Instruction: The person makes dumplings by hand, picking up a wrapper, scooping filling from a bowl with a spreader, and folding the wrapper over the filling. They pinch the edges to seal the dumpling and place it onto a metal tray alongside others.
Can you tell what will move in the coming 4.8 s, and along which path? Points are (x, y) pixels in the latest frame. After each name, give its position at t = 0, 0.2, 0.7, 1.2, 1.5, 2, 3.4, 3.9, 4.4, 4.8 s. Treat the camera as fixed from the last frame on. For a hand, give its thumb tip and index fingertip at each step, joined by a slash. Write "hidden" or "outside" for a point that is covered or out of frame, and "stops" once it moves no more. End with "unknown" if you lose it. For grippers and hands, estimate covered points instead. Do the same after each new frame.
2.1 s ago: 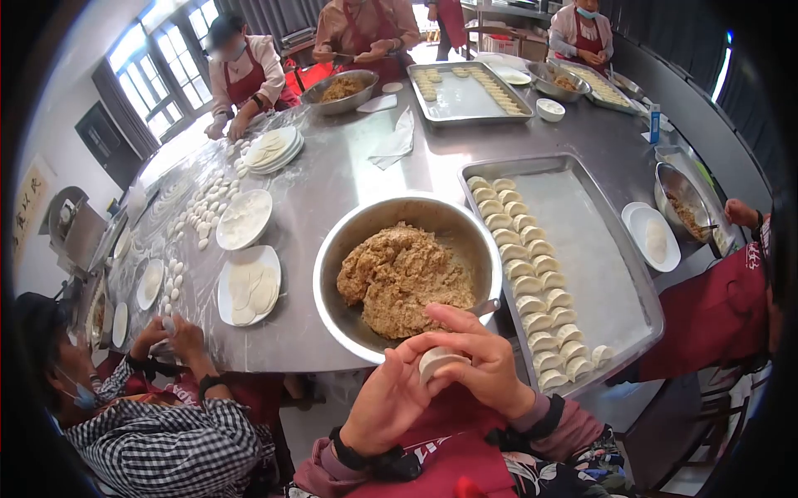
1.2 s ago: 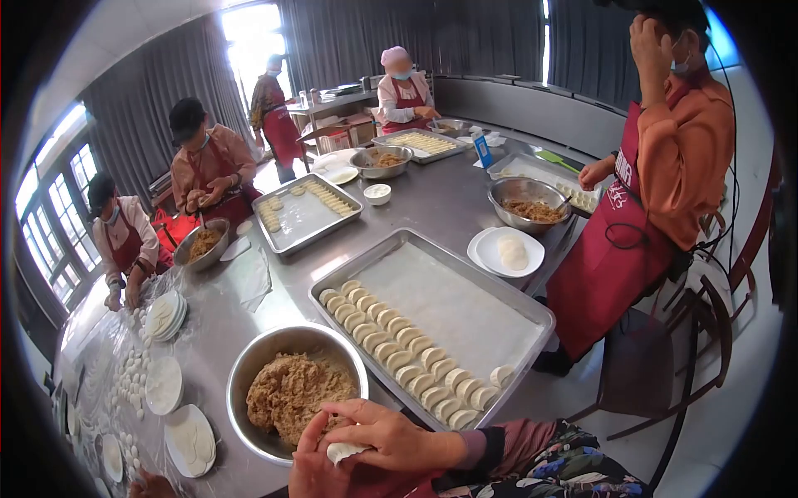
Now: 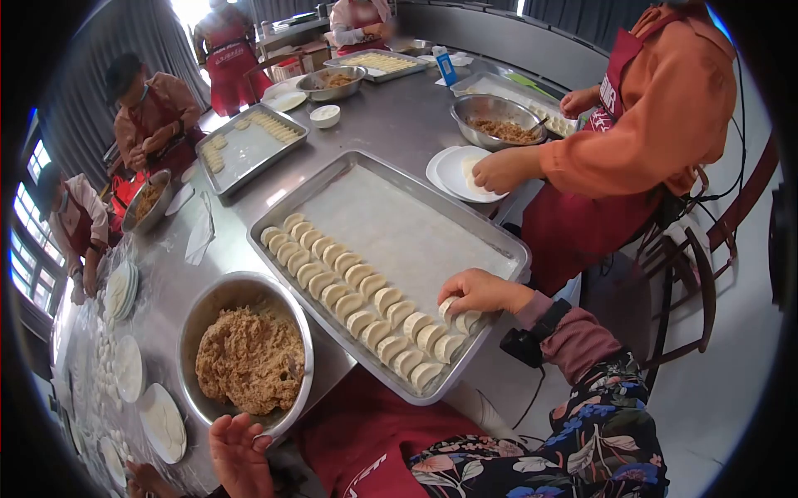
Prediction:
left hand: (210, 440)/(221, 414) (214, 438)/(225, 413) (212, 443)/(224, 417) (212, 442)/(222, 419) (217, 446)/(226, 423) (216, 449)/(227, 425) (238, 447)/(241, 434) (251, 450)/(252, 438) (225, 441)/(215, 425) (268, 439)/(242, 411)
right hand: (452, 313)/(443, 306) (454, 314)/(444, 305) (460, 302)/(450, 298) (459, 305)/(449, 301) (460, 306)/(452, 300) (474, 315)/(477, 310) (332, 421)/(339, 418) (272, 439)/(281, 437) (246, 422)/(233, 411) (247, 430)/(241, 419)

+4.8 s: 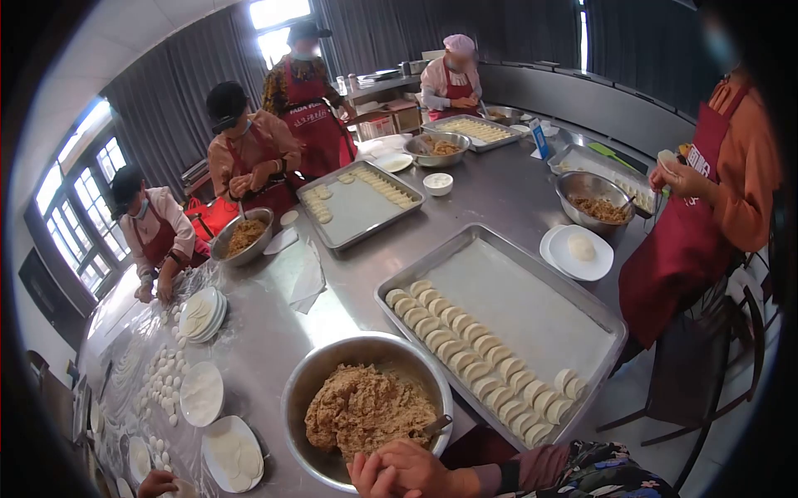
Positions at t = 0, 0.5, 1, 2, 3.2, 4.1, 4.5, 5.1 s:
left hand: (420, 491)/(390, 466) (417, 491)/(389, 467) (417, 493)/(390, 470) (416, 497)/(392, 475) (413, 493)/(390, 475) (234, 482)/(222, 476) (222, 460)/(213, 455) (220, 446)/(215, 441)
right hand: (383, 483)/(380, 473) (382, 486)/(377, 476) (378, 489)/(378, 484) (382, 488)/(384, 482) (404, 478)/(398, 471) (380, 487)/(369, 481) (370, 485)/(360, 482) (369, 485)/(363, 482)

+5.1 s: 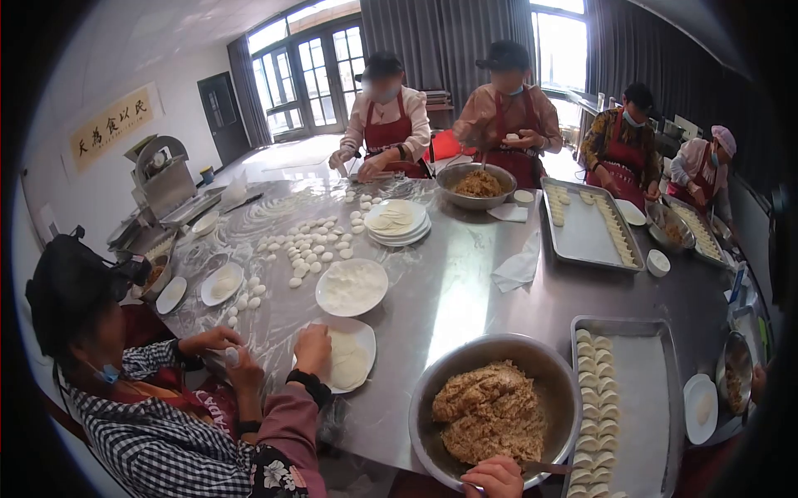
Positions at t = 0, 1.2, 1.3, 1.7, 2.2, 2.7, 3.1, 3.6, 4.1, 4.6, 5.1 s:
round dumpling wrapper: hidden hidden (322, 370) (357, 383) (371, 418) (384, 421) (428, 442) (436, 447) (445, 452) (466, 454) (488, 467)
flat metal filling spreader: (546, 468) (546, 468) (546, 468) (548, 468) (542, 459) (554, 411) (551, 424) (559, 430) (551, 429) (543, 449) (498, 487)
left hand: (328, 338)/(328, 331) (327, 355)/(322, 351) (324, 352)/(321, 346) (344, 381)/(346, 367) (363, 420)/(365, 404) (354, 420)/(378, 407) (397, 444)/(423, 424) unknown
right hand: (469, 482)/(471, 478) (491, 486)/(493, 481) (523, 487)/(528, 482) (545, 488)/(566, 464) (558, 460)/(556, 455) (571, 427)/(568, 415) (572, 439)/(566, 428) (570, 438)/(567, 429) (574, 436)/(565, 429) (586, 458)/(574, 450) outside

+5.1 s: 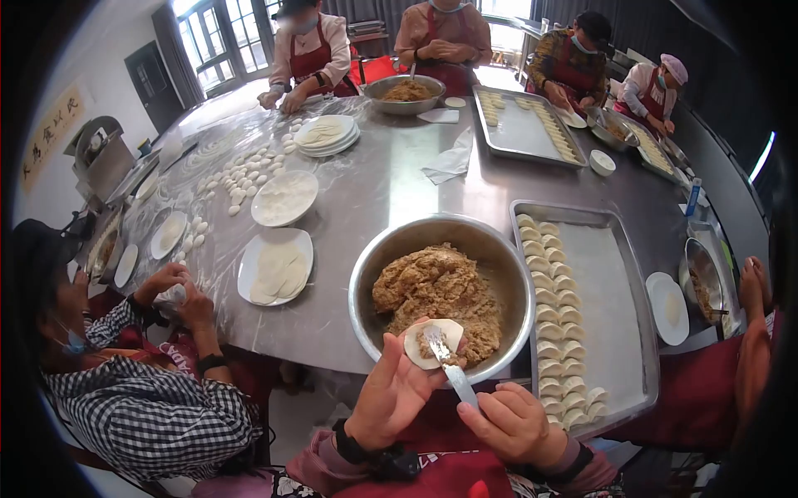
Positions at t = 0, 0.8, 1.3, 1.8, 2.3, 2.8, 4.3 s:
round dumpling wrapper: (433, 342) (430, 356) (435, 356) (421, 348) (407, 339) (391, 355) (438, 379)
flat metal filling spreader: (454, 373) (485, 359) (484, 355) (494, 350) (518, 334) (502, 345) (507, 348)
left hand: (383, 331)/(438, 319) (373, 339)/(434, 334) (385, 345)/(438, 335) unknown
right hand: (477, 423)/(465, 408) (549, 355)/(534, 349) (541, 346)/(526, 342) (549, 335)/(535, 335) (574, 330)/(561, 327) (548, 352)/(539, 349) (470, 403)/(466, 396)

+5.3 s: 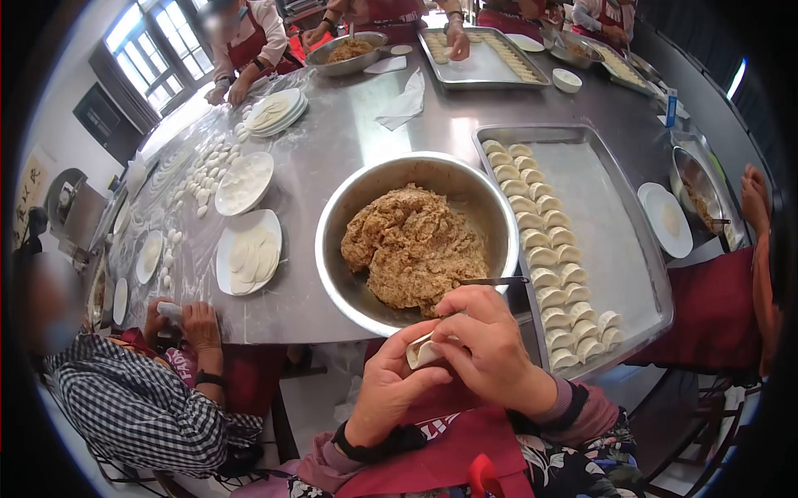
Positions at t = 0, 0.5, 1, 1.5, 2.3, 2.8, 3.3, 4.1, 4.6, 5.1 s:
left hand: (444, 369)/(437, 323) (415, 366)/(406, 314) (423, 357)/(418, 315) (425, 358)/(423, 321) (424, 351)/(427, 322) (430, 356)/(424, 319) (431, 357)/(439, 334) (421, 353)/(413, 316) (418, 348)/(403, 306) (429, 350)/(429, 318)

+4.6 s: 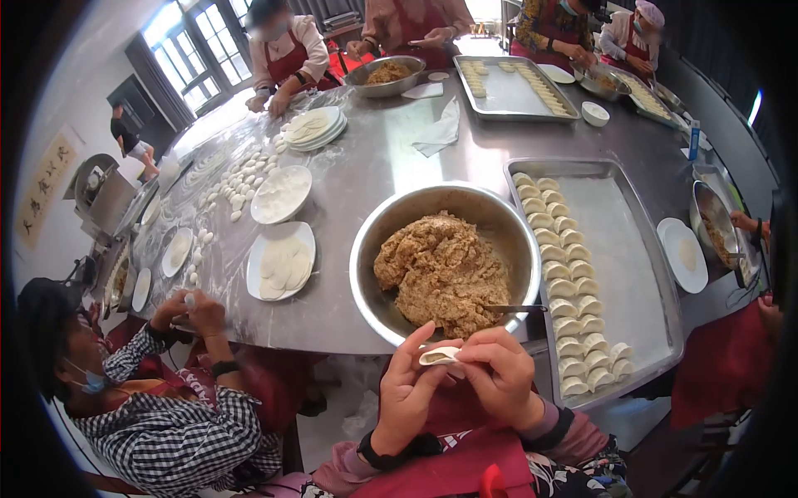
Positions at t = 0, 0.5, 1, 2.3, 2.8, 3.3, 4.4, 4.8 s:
round dumpling wrapper: (440, 357) (455, 357) (451, 354) (459, 358) (455, 357) (458, 368) (458, 377) (454, 373)
left hand: (442, 364)/(432, 325) (451, 367)/(455, 338) (446, 365)/(452, 333) (452, 364)/(452, 331) (448, 368)/(449, 333) (451, 377)/(454, 341) (458, 386)/(459, 362) (452, 381)/(450, 353)
right hand: (454, 363)/(460, 353) (463, 357)/(468, 345) (459, 362)/(465, 355) (460, 361)/(460, 348) (453, 364)/(461, 358) (449, 375)/(454, 362) (447, 389)/(441, 380) (449, 379)/(444, 369)

